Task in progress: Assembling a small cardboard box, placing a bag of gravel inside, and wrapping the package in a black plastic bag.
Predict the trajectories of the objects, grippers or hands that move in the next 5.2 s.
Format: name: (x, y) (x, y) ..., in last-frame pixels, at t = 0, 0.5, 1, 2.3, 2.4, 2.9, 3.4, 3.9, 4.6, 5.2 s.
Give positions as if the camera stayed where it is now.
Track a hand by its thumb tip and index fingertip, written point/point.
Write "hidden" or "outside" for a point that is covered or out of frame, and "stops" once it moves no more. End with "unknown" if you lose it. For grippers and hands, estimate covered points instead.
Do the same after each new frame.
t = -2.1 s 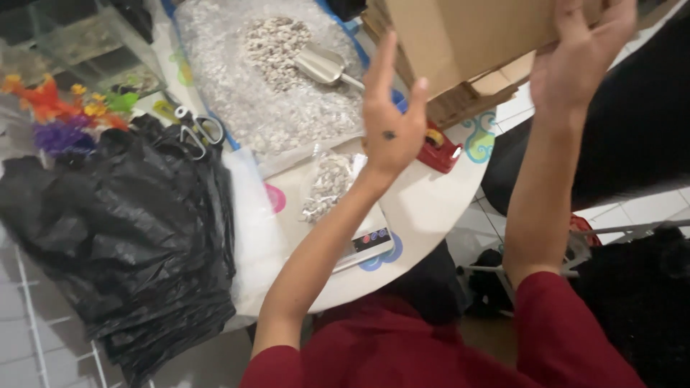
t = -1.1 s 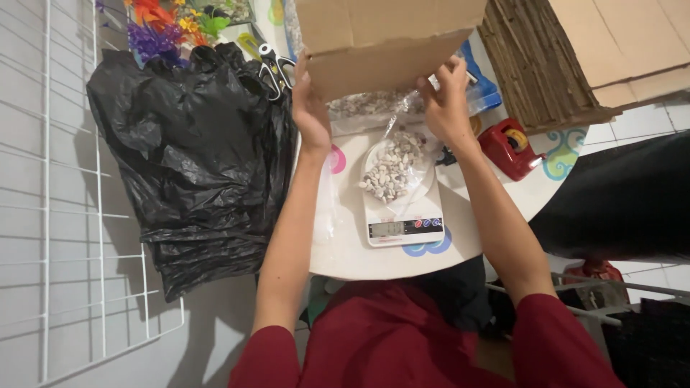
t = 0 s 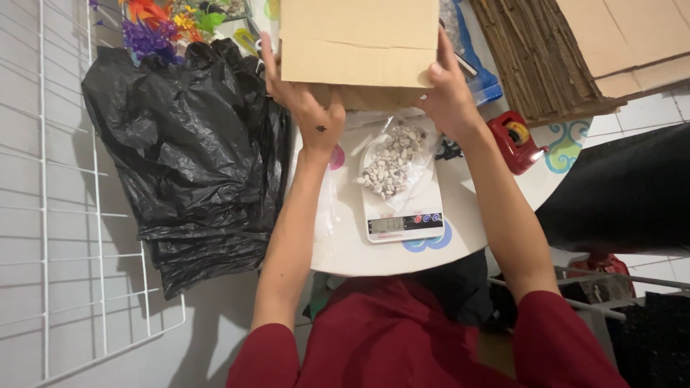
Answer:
small cardboard box: (359, 45) (378, 44) (392, 41) (378, 54) (383, 53) (387, 58) (389, 68) (376, 62) (384, 68) (387, 67)
left hand: (336, 73)/(292, 40) (317, 68)/(307, 40) (319, 78)/(333, 54) (358, 105)/(269, 42) (354, 113)/(273, 46) (296, 123)/(289, 52) (302, 106)/(291, 58) (298, 107)/(286, 60) (298, 119)/(288, 46) (300, 86)/(294, 31)
right hand: (430, 70)/(427, 21) (455, 53)/(433, 22) (457, 70)/(457, 18) (420, 112)/(488, 5) (420, 110)/(481, 21) (432, 94)/(450, 84) (425, 99)/(444, 80) (462, 91)/(442, 44) (435, 83)/(457, 14) (438, 79)/(469, 11)

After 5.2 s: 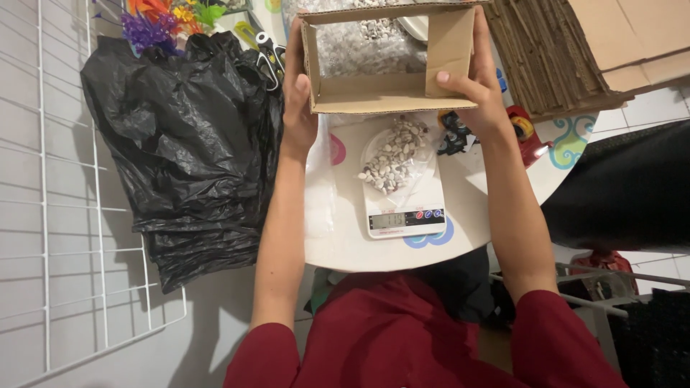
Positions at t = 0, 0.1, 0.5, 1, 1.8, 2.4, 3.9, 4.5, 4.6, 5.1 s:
left hand: (302, 79)/(297, 24) (306, 79)/(299, 23) (305, 76)/(290, 36) (329, 89)/(309, 52) (322, 92)/(310, 70) (319, 95)/(309, 57) (334, 74)/(301, 19) (329, 71)/(300, 21) (328, 71)/(298, 20) (325, 78)/(297, 20)
right hand: (443, 73)/(475, 3) (443, 72)/(475, 1) (443, 69)/outside (444, 67)/(488, 2) (439, 74)/(467, 4) (438, 73)/(470, 3) (444, 71)/(460, 7) (441, 76)/(449, 21) (441, 75)/(450, 21) (453, 75)/(479, 4)

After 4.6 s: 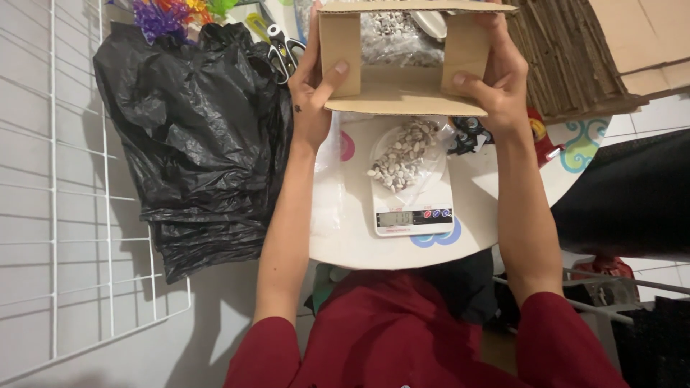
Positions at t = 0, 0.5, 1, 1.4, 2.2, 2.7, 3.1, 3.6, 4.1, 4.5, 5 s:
small cardboard box: (406, 60) (408, 57) (401, 51) (411, 51) (412, 50) (397, 40) (401, 37) (409, 40) (389, 42) (385, 39) (402, 41)
left hand: (342, 64)/(314, 11) (339, 71)/(313, 11) (336, 59)/(303, 8) (348, 98)/(311, 16) (381, 98)/(361, 45) (353, 60)/(300, 23) (365, 72)/(312, 34) (406, 91)/(351, 26) (381, 79)/(328, 19) (368, 70)/(329, 28) (411, 101)/(357, 41)
right hand: (457, 72)/(469, 17) (470, 72)/(499, 0) (469, 59)/(501, 2) (473, 54)/(494, 2) (488, 83)/(484, 12) (454, 91)/(483, 2) (444, 59)/(483, 15) (440, 59)/(445, 55) (420, 75)/(453, 29) (419, 103)/(446, 22) (406, 85)/(445, 24)

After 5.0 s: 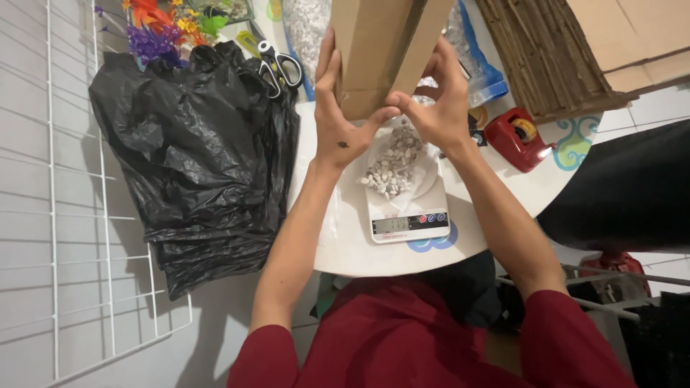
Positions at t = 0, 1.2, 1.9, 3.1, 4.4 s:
small cardboard box: (383, 52) (367, 65) (365, 65) (365, 72) (334, 68)
left hand: (396, 110)/(338, 55) (374, 73)/(308, 32) (371, 94)/(324, 15) (377, 72)/(349, 21) (307, 35)/(255, 13)
right hand: (390, 95)/(424, 33) (395, 115)/(413, 34) (364, 117)/(385, 1) (397, 68)/(380, 38) (386, 104)/(389, 54)

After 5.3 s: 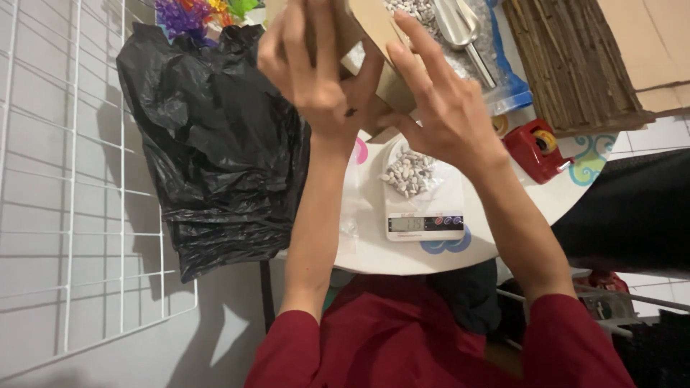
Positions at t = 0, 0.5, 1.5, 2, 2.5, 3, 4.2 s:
small cardboard box: (361, 59) (354, 125) (351, 150) (369, 155) (375, 156) (376, 150) (368, 149)
left hand: (376, 32)/outside (326, 35)/(287, 20) (349, 89)/(365, 54) (355, 108)/(388, 63) (358, 100)/(395, 67) (366, 101)/(394, 62) (367, 93)/(385, 54)
right hand: (380, 109)/(398, 45) (398, 234)/(411, 98) (368, 233)/(380, 163) (431, 95)/(410, 84) (438, 101)/(422, 93) (429, 113)/(427, 56) (432, 108)/(404, 98)

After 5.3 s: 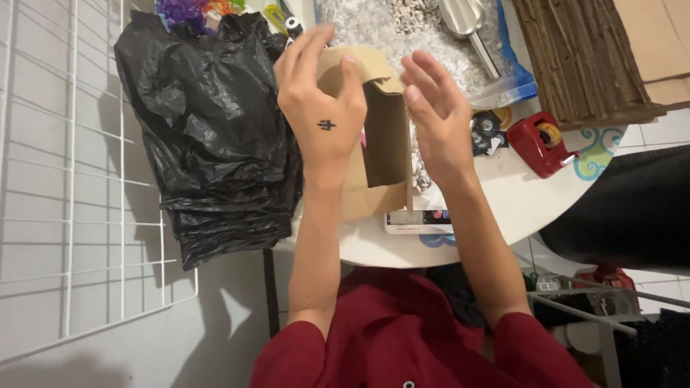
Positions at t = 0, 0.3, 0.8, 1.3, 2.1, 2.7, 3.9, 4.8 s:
small cardboard box: (367, 135) (373, 138) (365, 134) (367, 133) (365, 123) (363, 115) (361, 119) (355, 123)
left hand: (346, 60)/(334, 28) (361, 63)/(348, 38) (371, 75)/(337, 24) (367, 108)/(361, 49) (386, 94)/(367, 46) (372, 84)/(349, 31) (369, 112)/(353, 51) (365, 142)/(341, 58)
right hand: (409, 91)/(407, 59) (409, 93)/(387, 60) (397, 111)/(410, 54) (391, 117)/(402, 56) (401, 103)/(411, 36) (370, 117)/(411, 27) (372, 106)/(399, 31) (356, 120)/(383, 34)

